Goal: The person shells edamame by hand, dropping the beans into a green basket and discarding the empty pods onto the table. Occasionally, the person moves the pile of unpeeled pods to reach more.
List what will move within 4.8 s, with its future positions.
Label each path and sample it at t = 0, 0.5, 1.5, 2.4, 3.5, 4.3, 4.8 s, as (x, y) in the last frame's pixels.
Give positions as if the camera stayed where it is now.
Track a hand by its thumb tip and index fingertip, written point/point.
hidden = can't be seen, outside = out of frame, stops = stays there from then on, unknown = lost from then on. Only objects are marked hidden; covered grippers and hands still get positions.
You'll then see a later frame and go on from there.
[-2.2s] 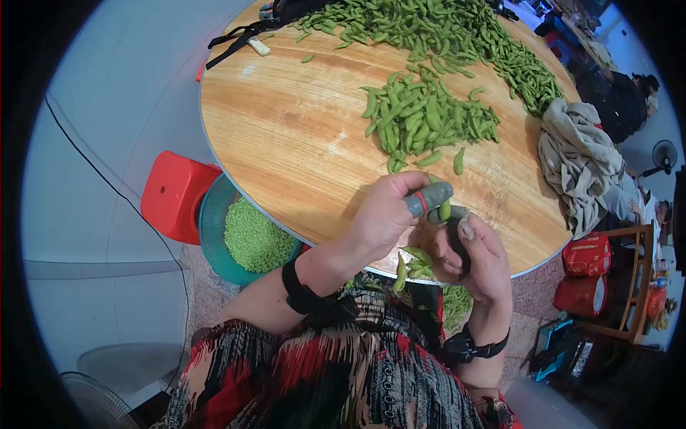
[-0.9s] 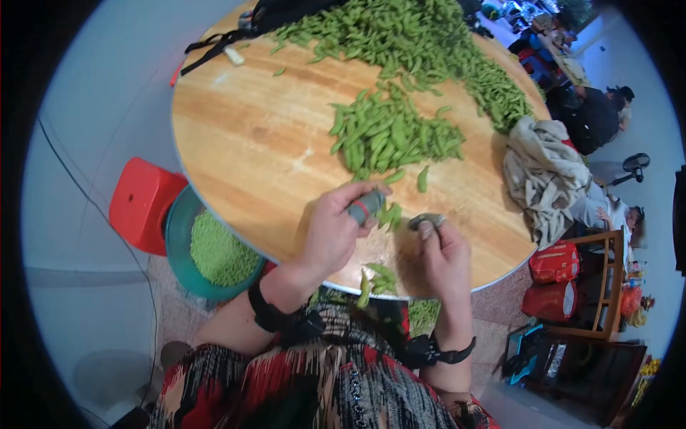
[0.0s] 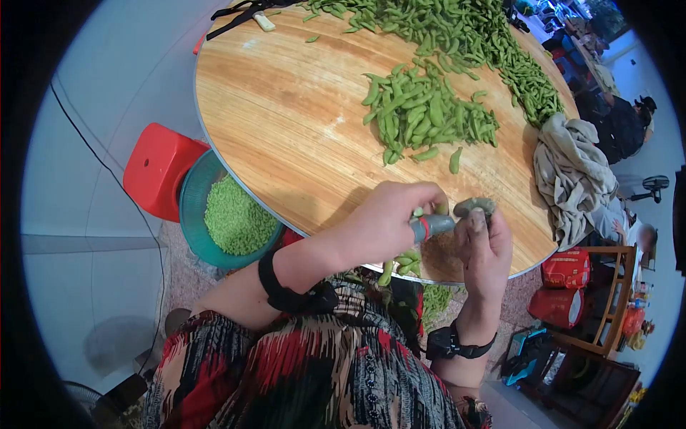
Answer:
small black-handled knife: (447, 226) (444, 234) hidden (443, 215) (446, 244) (444, 233) (459, 221)
curved green edamame pod: (426, 156) (426, 156) (426, 156) (426, 156) (426, 156) (426, 156) (436, 187)
handful of shelled beans: hidden (404, 186) (420, 214) hidden (407, 199) (408, 193) hidden
left hand: (432, 221)/(440, 210) (436, 198)/(428, 196) (441, 228)/(458, 194) (401, 164)/(409, 151) (436, 213)/(436, 212) (438, 204)/(440, 200) (414, 196)/(428, 185)
right hand: (464, 215)/(456, 219) (453, 217)/(434, 228) (474, 205)/(466, 196) (432, 214)/(441, 205) (446, 219)/(432, 221) (444, 205)/(433, 211) (438, 181)/(440, 165)

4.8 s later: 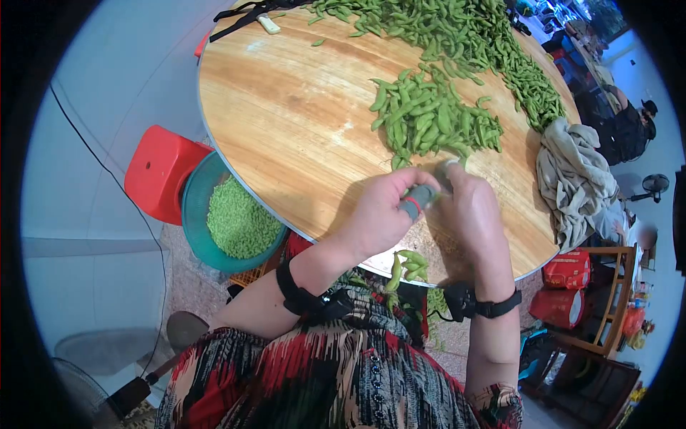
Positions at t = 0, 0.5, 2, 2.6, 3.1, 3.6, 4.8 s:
small black-handled knife: (466, 227) (477, 217) (452, 253) (455, 237) (459, 232) (475, 217) (472, 202)
curved green edamame pod: (445, 195) (454, 225) (446, 233) (445, 210) (439, 205) hidden hidden
plump green edamame pod: (461, 168) (461, 168) (461, 168) (461, 168) (461, 168) (461, 168) (445, 187)
handful of shelled beans: hidden hidden hidden (425, 212) (418, 206) (434, 227) hidden
left hand: (423, 203)/(436, 192) (439, 228)/(447, 221) (447, 230)/(450, 225) (450, 222)/(449, 207) (445, 214)/(442, 198) (439, 228)/(459, 184) (437, 201)/(443, 193)
right hand: (445, 187)/(447, 172) (467, 211)/(471, 206) (454, 234)/(438, 234) (454, 230)/(447, 234) (450, 221)/(454, 225) (461, 216)/(470, 200) (458, 196)/(465, 198)

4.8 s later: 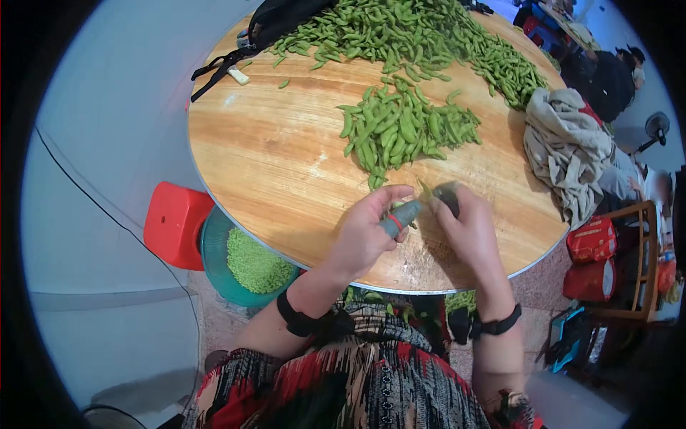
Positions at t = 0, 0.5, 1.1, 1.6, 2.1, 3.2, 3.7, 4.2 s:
small black-handled knife: (450, 204) (437, 248) (438, 244) (446, 171) (471, 225) (438, 260) (442, 263) (439, 248)
plump green edamame pod: (427, 193) (414, 218) (417, 207) hidden hidden hidden hidden hidden
green edamame pod: hidden hidden hidden (427, 159) (455, 205) (424, 221) (424, 225) (425, 207)
handful of shelled beans: hidden (390, 211) (399, 221) hidden hidden (396, 223) (399, 221) (405, 214)
left hand: (410, 211)/(416, 202) (418, 212)/(413, 216) (425, 224)/(424, 216) (411, 213)/(419, 202) (435, 251)/(448, 240) (426, 225)/(424, 231) (430, 224)/(422, 228) (438, 227)/(434, 228)
right hand: (434, 201)/(443, 201) (439, 226)/(425, 250) (431, 223)/(421, 227) (439, 167)/(448, 158) (456, 219)/(455, 219) (438, 238)/(427, 245) (443, 238)/(430, 250) (436, 229)/(424, 230)

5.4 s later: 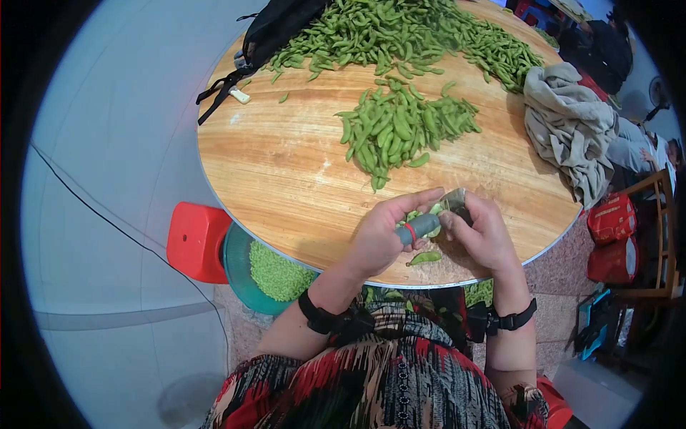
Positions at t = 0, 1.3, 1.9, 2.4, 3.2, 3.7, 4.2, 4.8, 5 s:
small black-handled knife: (461, 216) (437, 215) (488, 200) (450, 254) (437, 252) (443, 252) (462, 221) stops
green edamame pod: hidden hidden (434, 211) (429, 225) (426, 232) (419, 218) hidden hidden hidden
handful of shelled beans: (411, 217) hidden hidden hidden hidden (402, 223) (409, 233) (403, 226) (401, 224)
left hand: (431, 230)/(439, 196) (365, 187)/(371, 181) (431, 205)/(441, 195) (425, 216)/(432, 209) (417, 219)/(416, 218) (432, 229)/(431, 223) (435, 234)/(438, 197) (435, 242)/(442, 232) (424, 232)/(425, 221)
right hand: (443, 218)/(442, 216) (434, 201)/(432, 193) (469, 198)/(473, 196) (449, 230)/(438, 258) (438, 235)/(429, 241) (439, 231)/(432, 231) (445, 217)/(443, 221) (459, 219)/(456, 225) (481, 234)/(473, 233)

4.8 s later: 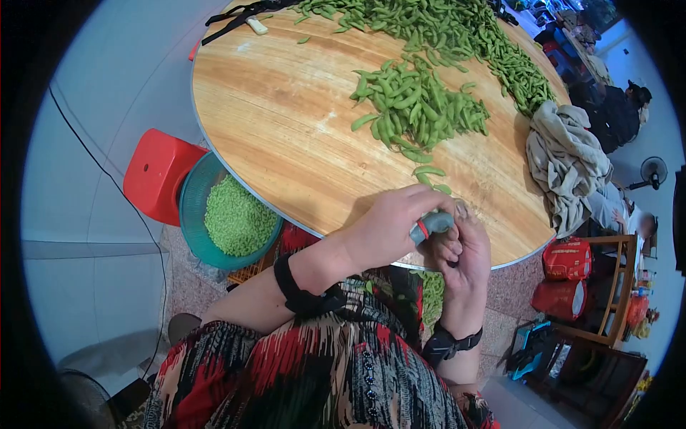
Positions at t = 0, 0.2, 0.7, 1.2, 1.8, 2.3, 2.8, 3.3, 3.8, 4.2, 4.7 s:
small black-handled knife: (461, 211) (460, 212) (457, 214) (448, 227) (446, 237) (442, 237) (449, 226) (458, 231) (460, 219) (462, 209) (464, 198)
left hand: (439, 220)/(449, 211) (429, 207)/(432, 197) (203, 192)/(204, 184) (402, 240)/(431, 216) (422, 201)/(415, 199) (425, 204)/(423, 201) (445, 218)/(444, 207) (431, 212)/(440, 203) (437, 240)/(432, 243) (430, 215)/(430, 207) (411, 215)/(424, 178)
right hand: (460, 206)/(456, 210) (481, 224)/(472, 222) (451, 209)/(455, 201) (429, 218)/(425, 220) (448, 217)/(435, 238) (443, 217)/(431, 225) (437, 221)/(431, 227) (445, 224)/(446, 229) (440, 252)/(430, 257) (437, 224)/(434, 230) (458, 196)/(462, 190)

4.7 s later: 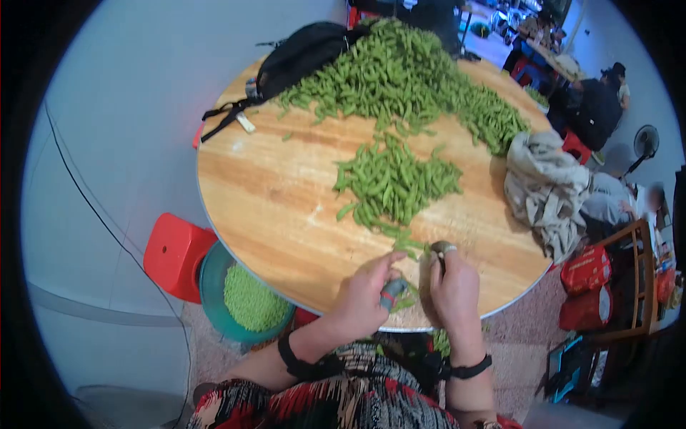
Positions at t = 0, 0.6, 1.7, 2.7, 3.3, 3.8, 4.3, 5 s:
small black-handled knife: (441, 262) (426, 302) (437, 257) hidden (427, 251) (434, 275) (423, 292) (428, 293)
green edamame pod: hidden hidden hidden hidden (404, 242) (407, 259) stops
left hand: (393, 286)/(399, 253) (394, 315)/(406, 279) (401, 300)/(411, 283) (399, 278)/(402, 277) (414, 341)/(416, 332) (404, 262)/(407, 258) (408, 260)/(404, 264) (411, 272)/(420, 255)
right hand: (435, 261)/(439, 255) (408, 303)/(404, 301) (436, 259)/(440, 257) (409, 282)/(402, 292) (423, 255)/(422, 243) (417, 273)/(417, 268) (425, 276)/(414, 286) (428, 273)/(417, 281)

